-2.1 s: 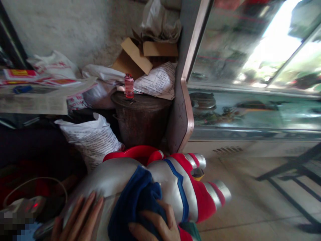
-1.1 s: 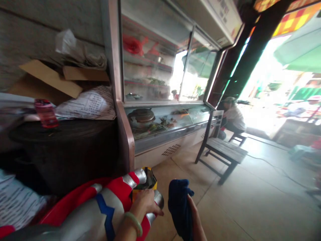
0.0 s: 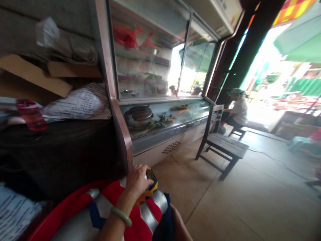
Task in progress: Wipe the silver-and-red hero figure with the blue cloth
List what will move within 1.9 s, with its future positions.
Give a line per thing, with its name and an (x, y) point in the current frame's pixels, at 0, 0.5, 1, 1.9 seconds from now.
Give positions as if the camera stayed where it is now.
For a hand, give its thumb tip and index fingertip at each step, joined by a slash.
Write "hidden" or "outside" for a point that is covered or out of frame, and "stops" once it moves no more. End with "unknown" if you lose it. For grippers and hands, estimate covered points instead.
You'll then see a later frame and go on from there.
blue cloth: (167, 186) (169, 173) (163, 172) (151, 171)
left hand: (151, 184)/(147, 172) (141, 185)/(139, 173) (138, 182)/(138, 173) (156, 206)/(147, 178)

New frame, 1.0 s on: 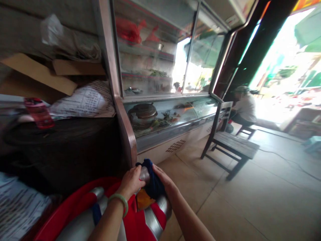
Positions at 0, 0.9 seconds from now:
blue cloth: (168, 172) (156, 171)
left hand: (143, 182)/(142, 172) (162, 209)/(152, 178)

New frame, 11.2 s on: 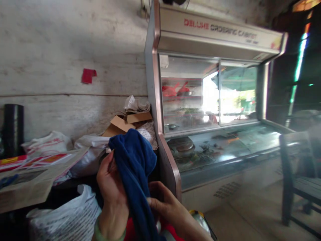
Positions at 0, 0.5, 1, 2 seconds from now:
blue cloth: (134, 174) (164, 200) (164, 205) (156, 196)
left hand: (115, 149)/(121, 152) (151, 175)/(152, 172) (146, 177)/(142, 171) (135, 156)/(130, 155)
right hand: (145, 199)/(146, 187) (169, 155)/(171, 165) (176, 159)/(183, 163) (181, 155)/(180, 158)

